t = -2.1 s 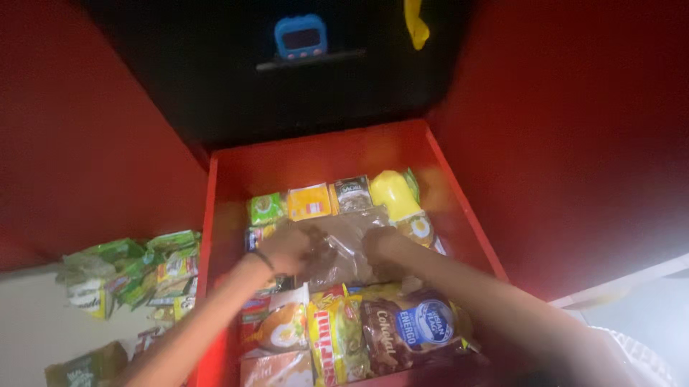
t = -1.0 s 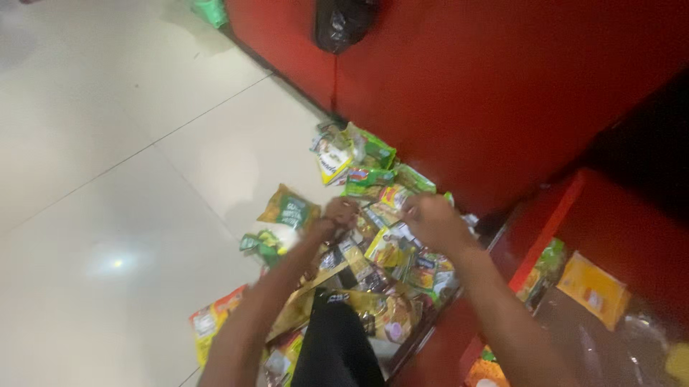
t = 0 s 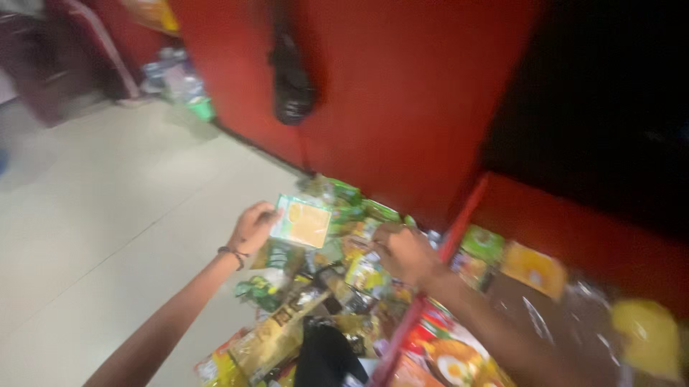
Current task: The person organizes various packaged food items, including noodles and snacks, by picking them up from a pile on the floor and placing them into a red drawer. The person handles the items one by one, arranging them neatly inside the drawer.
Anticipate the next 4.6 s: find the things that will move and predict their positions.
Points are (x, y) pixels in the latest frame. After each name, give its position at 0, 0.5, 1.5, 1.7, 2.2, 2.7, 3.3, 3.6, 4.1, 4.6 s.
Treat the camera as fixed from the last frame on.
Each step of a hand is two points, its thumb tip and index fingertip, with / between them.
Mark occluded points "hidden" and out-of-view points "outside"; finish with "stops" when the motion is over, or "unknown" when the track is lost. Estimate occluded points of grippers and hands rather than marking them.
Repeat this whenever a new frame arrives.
green-edged tan seasoning sachet: (303, 221) (663, 302) (677, 359) (659, 355) (649, 345) (650, 362) (670, 352) (668, 367) (653, 354) (651, 375)
left hand: (282, 214)/(278, 217) (612, 265)/(597, 260) (631, 341)/(619, 315) (630, 340)/(619, 315) (608, 326)/(613, 313) (608, 366)/(629, 348) (654, 373)/(637, 321) (665, 369)/(633, 348) (648, 368)/(633, 347) (641, 372)/(641, 355)
right hand: (376, 248)/(375, 244) outside outside outside (680, 374)/outside (637, 386)/(652, 370) (678, 384)/(662, 364) outside/(664, 370) (652, 384)/(632, 361) outside/(673, 366)

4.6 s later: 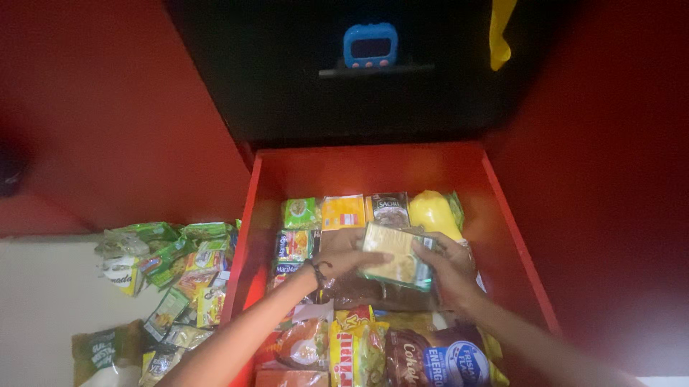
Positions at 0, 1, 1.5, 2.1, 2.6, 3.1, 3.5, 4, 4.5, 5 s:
green-edged tan seasoning sachet: (397, 257) (394, 272) (442, 228) (421, 169) (377, 224) (308, 242) (300, 225) (296, 223) (298, 203) (305, 210)
left hand: (388, 260)/(392, 246) (385, 265)/(375, 257) (362, 202)/(354, 200) (317, 176)/(309, 180) (306, 169)/(299, 173) (295, 164)/(290, 168) (286, 160)/(284, 163) (286, 164)/(284, 165) (322, 215)/(318, 206) (334, 235)/(323, 218)
right hand: (417, 247)/(411, 241) (401, 268)/(401, 260) (442, 234)/(445, 230) (437, 167)/(441, 155) (390, 227)/(391, 213) (313, 227)/(316, 225) (298, 205)/(300, 201) (290, 255)/(284, 236) (395, 218)/(398, 209) (428, 217)/(429, 202)

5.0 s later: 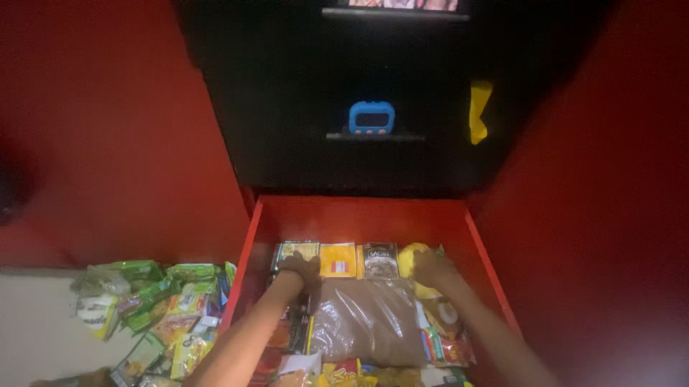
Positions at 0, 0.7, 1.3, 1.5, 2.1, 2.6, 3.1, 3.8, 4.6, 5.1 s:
white and green Desaku sachet: (140, 357) (140, 357) (140, 357) (140, 357) (140, 357) (140, 357) (140, 357) (110, 370) (360, 283) (387, 278)
left hand: (325, 279)/(314, 261) (354, 286)/(355, 262) (363, 281)/(354, 250) (362, 276)/(352, 251) (173, 256)/(174, 243) outside outside (112, 355)/(105, 356) (350, 270)/(354, 280) (384, 280)/(381, 281)
right hand: (417, 266)/(418, 251) (404, 265)/(413, 238) (406, 259)/(415, 243) (407, 262)/(419, 258) (296, 238)/(303, 236) (90, 359)/(88, 349) (105, 330)/(112, 322) (118, 321)/(118, 316) (369, 307)/(374, 304) (414, 291)/(407, 288)

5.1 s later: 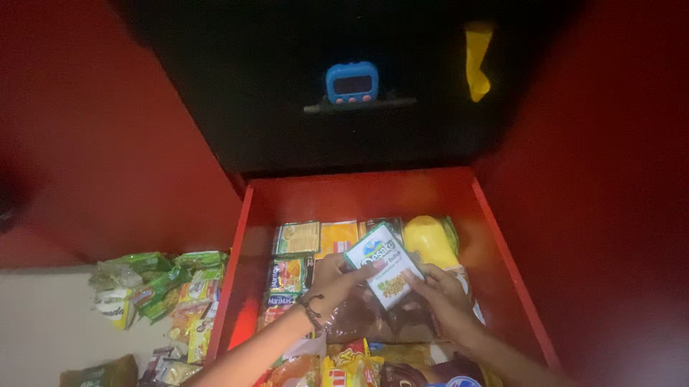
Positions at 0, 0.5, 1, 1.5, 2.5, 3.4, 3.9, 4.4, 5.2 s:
white and green Desaku sachet: (383, 266) (387, 271) (392, 255) (383, 297) (379, 315) (382, 291) (380, 296) (384, 291) (381, 287)
left hand: (378, 269)/(377, 270) (384, 287)/(387, 276) (379, 278)/(371, 262) (377, 290)/(383, 279) (383, 306)/(380, 296) (383, 296)/(380, 285) (383, 295)/(382, 270) (382, 305)/(386, 279) (373, 302)/(379, 275)
right hand: (412, 277)/(405, 275) (405, 282)/(406, 273) (407, 277)/(403, 266) (399, 294)/(402, 284) (388, 315)/(395, 306) (393, 303)/(396, 300) (391, 307)/(390, 299) (398, 297)/(393, 292) (404, 293)/(406, 285)

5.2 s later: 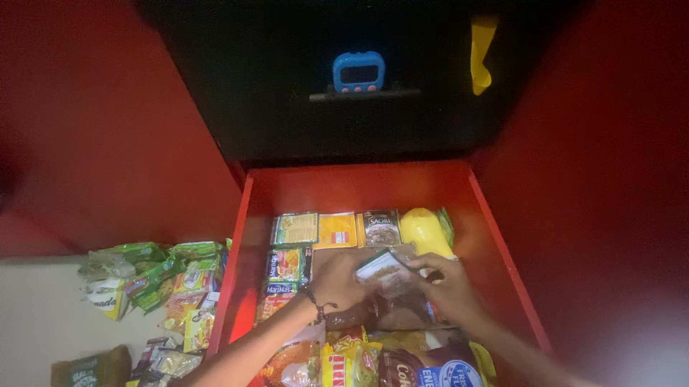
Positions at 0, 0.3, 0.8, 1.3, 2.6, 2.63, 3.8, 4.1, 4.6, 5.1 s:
white and green Desaku sachet: (385, 272) (393, 271) (397, 261) (401, 292) (414, 183) (417, 179) (426, 222) (384, 218) (381, 234) (383, 231)
left hand: (379, 286)/(385, 260) (371, 283)/(381, 270) (396, 278)/(399, 268) (374, 278)/(390, 272) (311, 213)/(309, 209) (311, 215)/(309, 211) (308, 224)/(301, 219) (305, 225)/(299, 220) (305, 225)/(299, 221) (302, 229)/(298, 225)
right hand: (408, 278)/(410, 271) (420, 258)/(413, 279) (414, 267)/(404, 270) (404, 280)/(396, 281) (439, 207)/(430, 191) (442, 203)/(430, 185) (437, 214)/(433, 196) (404, 209)/(412, 197) (371, 269)/(372, 243) (368, 249)/(379, 219)

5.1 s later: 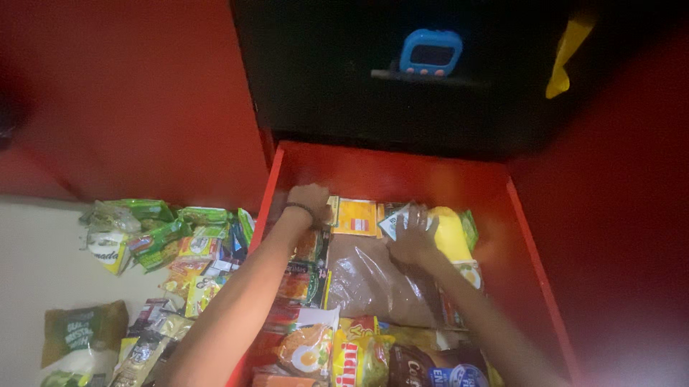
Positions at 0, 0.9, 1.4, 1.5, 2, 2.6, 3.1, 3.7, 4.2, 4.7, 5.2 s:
small dark purple sachet: (154, 311) (154, 311) (154, 311) (154, 311) (154, 311) (154, 311) (154, 311) (154, 311) (154, 311) (98, 326) (320, 214)
left hand: (325, 211)/(320, 206) (330, 209)/(319, 207) (328, 210)/(320, 206) (329, 211)/(319, 207) (326, 222)/(319, 215) (346, 211)/(348, 195) (88, 302)/(100, 283) (135, 334)/(132, 326) (165, 336)/(154, 326) (101, 343)/(93, 341) (310, 216)/(305, 207)
right hand: (388, 239)/(403, 210) (384, 231)/(398, 212) (385, 231)/(401, 208) (382, 233)/(399, 210) (418, 226)/(431, 213) (436, 260)/(428, 239) (210, 245)/(201, 233) (183, 285)/(180, 282) (176, 283)/(171, 279) (179, 291)/(159, 285) (366, 233)/(358, 217)

